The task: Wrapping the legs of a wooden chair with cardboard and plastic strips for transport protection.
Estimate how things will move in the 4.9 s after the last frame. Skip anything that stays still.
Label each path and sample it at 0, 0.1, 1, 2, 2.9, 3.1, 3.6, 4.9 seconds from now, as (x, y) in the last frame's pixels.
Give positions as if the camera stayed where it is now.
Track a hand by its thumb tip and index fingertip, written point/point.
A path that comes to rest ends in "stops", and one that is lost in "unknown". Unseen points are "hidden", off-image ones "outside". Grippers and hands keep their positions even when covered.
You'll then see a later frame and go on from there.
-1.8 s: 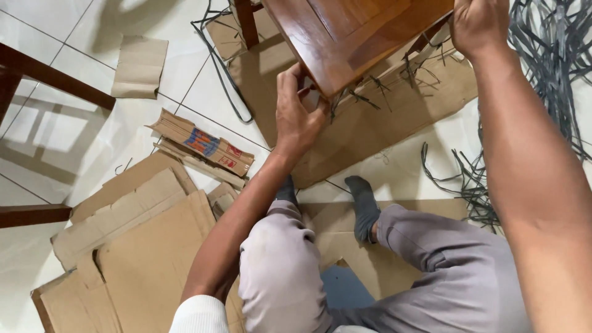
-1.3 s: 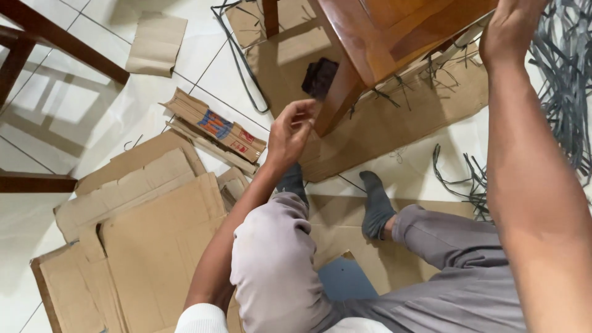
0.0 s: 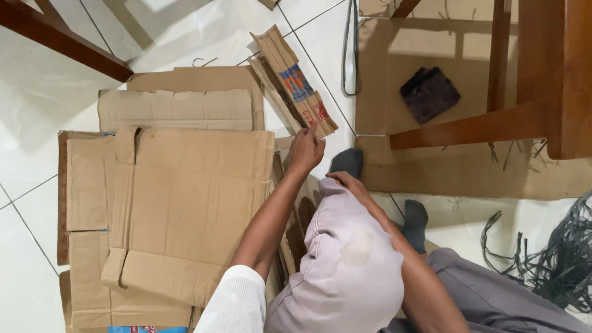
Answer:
folded cardboard strip with red and blue print: (296, 83) (297, 82) (396, 107) (498, 168) (477, 128) (475, 124) (455, 121) (466, 146)
left hand: (323, 140)/(317, 121) (322, 138)/(315, 123) (404, 89)/(404, 79) (449, 163)/(478, 117) (449, 109)/(454, 98) (449, 114)/(458, 96) (428, 140)/(444, 87) (428, 224)/(443, 207)
right hand: (334, 183)/(329, 176) (335, 181)/(330, 176) (392, 154)/(386, 147) (511, 143)/(525, 132) (501, 147)/(511, 129) (488, 147)/(504, 122) (471, 149)/(484, 118) (490, 251)/(502, 251)

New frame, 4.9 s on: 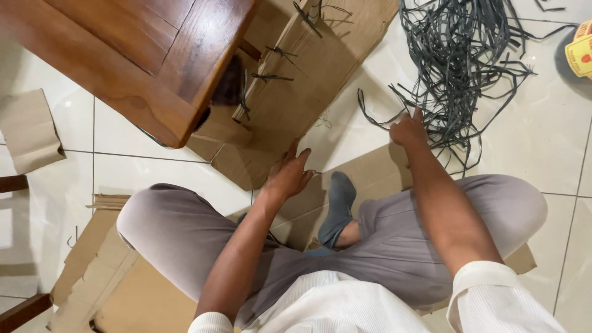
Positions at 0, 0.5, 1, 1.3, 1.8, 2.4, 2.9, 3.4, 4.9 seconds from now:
folded cardboard strip with red and blue print: (222, 130) (222, 130) (222, 130) (222, 130) (222, 130) (240, 131) (221, 123) (223, 114) (221, 120)
dark plastic strip: (403, 100) (355, 118) (290, 125) (305, 155) (323, 125) (301, 142) (278, 160) (278, 141) (208, 149)
left hand: (312, 173)/(309, 150) (312, 161)/(309, 143) (298, 142)/(306, 143) (283, 146)/(292, 144) (259, 150)/(208, 132) (261, 135)/(212, 109) (266, 126)/(202, 93) (243, 133)/(213, 84) (214, 129)/(214, 124)
right hand: (393, 124)/(404, 113) (339, 124)/(341, 125) (297, 129)/(291, 137) (302, 134)/(306, 149) (300, 92)/(298, 77) (278, 121)/(272, 94) (244, 144)/(241, 113) (234, 133)/(222, 87) (232, 134)/(220, 110)

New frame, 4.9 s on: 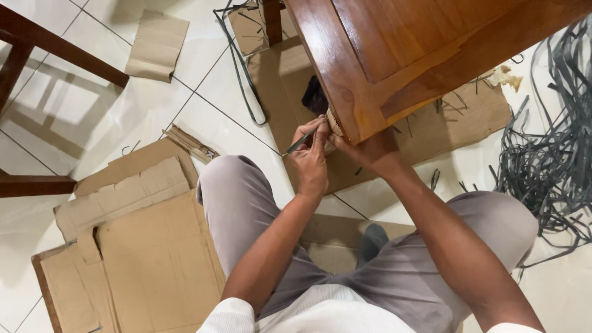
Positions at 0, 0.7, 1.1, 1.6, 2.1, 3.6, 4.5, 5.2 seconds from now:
dark plastic strip: (305, 141) (314, 147) (327, 137) (333, 141) (332, 142) (326, 142) (334, 128) (333, 135)
left hand: (322, 128)/(323, 125) (328, 133)/(329, 132) (329, 147)/(325, 145) (339, 169)/(340, 161) (331, 153)/(338, 148) (334, 153)/(333, 148) (330, 144)/(333, 143) (333, 152)/(321, 161)
right hand: (333, 140)/(335, 117) (363, 142)/(361, 138) (347, 143)/(345, 138) (345, 143)/(344, 141) (345, 145)/(343, 143) (345, 154)/(341, 143) (344, 146)/(351, 141) (350, 157)/(345, 147)

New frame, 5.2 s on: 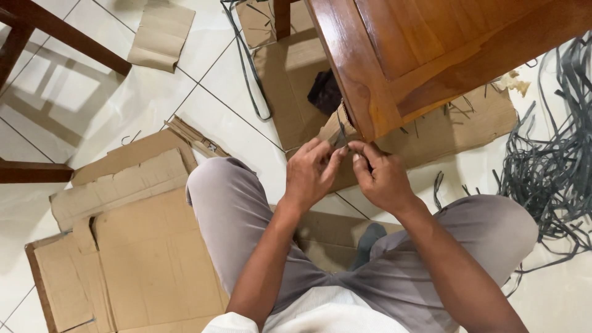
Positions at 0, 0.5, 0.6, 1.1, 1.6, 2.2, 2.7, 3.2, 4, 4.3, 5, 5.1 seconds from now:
left hand: (341, 151)/(329, 159) (306, 127)/(319, 140) (304, 122)/(315, 138) (299, 95)/(307, 115) (317, 73)/(325, 94) (305, 100)/(310, 122) (322, 122)/(326, 143) (309, 115)/(325, 124) (345, 135)/(343, 137) (343, 132)/(342, 136) (343, 137)/(343, 141) (342, 138)/(342, 144)
right hand: (358, 157)/(353, 147) (358, 158)/(353, 146) (358, 157)/(353, 144) (366, 148)/(368, 138) (362, 152)/(355, 142) (371, 147)/(363, 136) (348, 151)/(342, 140) (344, 148)/(345, 142) (351, 153)/(353, 148) (351, 148)/(346, 142) stops

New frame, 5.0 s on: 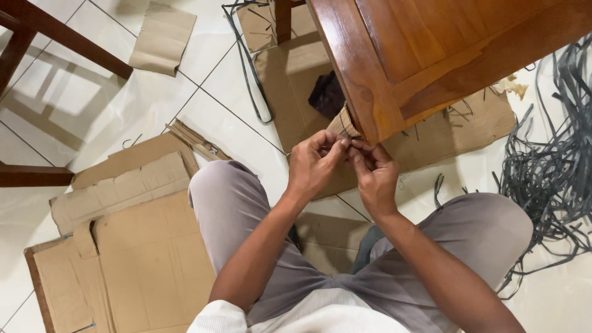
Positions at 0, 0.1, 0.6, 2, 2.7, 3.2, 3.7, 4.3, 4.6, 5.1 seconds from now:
dark plastic strip: (438, 191) (438, 191) (438, 191) (438, 191) (438, 191) (438, 191) (438, 191) (438, 191) (442, 216) (446, 211)
left hand: (343, 140)/(344, 144) (343, 141)/(342, 147) (339, 145)/(341, 143) (348, 132)/(344, 132) (339, 132)/(340, 128) (340, 142)/(333, 143) (360, 165)/(355, 165) (378, 205)/(373, 199) stops
right hand: (353, 151)/(352, 143) (353, 152)/(351, 144) (350, 157)/(346, 147) (346, 157)/(347, 154) (340, 156)/(342, 156) (348, 164)/(344, 156) (367, 178)/(368, 172) (396, 203)/(405, 199) (420, 226)/(429, 222) (421, 220)/(424, 218)

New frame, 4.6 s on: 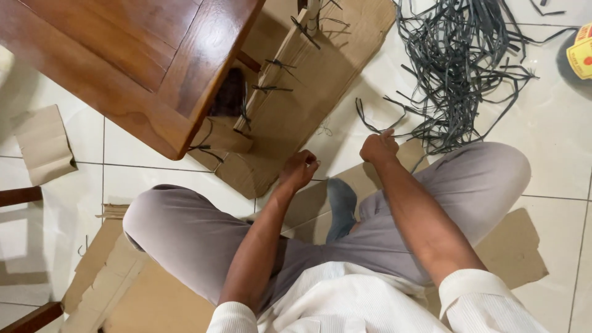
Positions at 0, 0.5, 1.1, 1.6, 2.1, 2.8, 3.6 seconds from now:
dark plastic strip: (379, 130) (379, 124) (295, 135) (307, 137) (307, 89) (242, 121) (224, 141)
short curved dark plastic strip: (361, 113) (360, 108) (279, 130) (271, 146) (238, 171) stops
left hand: (318, 162)/(313, 160) (318, 159)/(314, 157) (300, 133)/(301, 137) (260, 125)/(266, 122) (240, 146)/(244, 146) (192, 123)/(179, 100) (220, 153)/(227, 157)
right hand: (369, 150)/(376, 141) (366, 145)/(370, 141) (305, 154)/(303, 151) (307, 133)/(308, 136) (313, 84)/(322, 83) (226, 86)/(230, 71) (255, 128)/(259, 133)

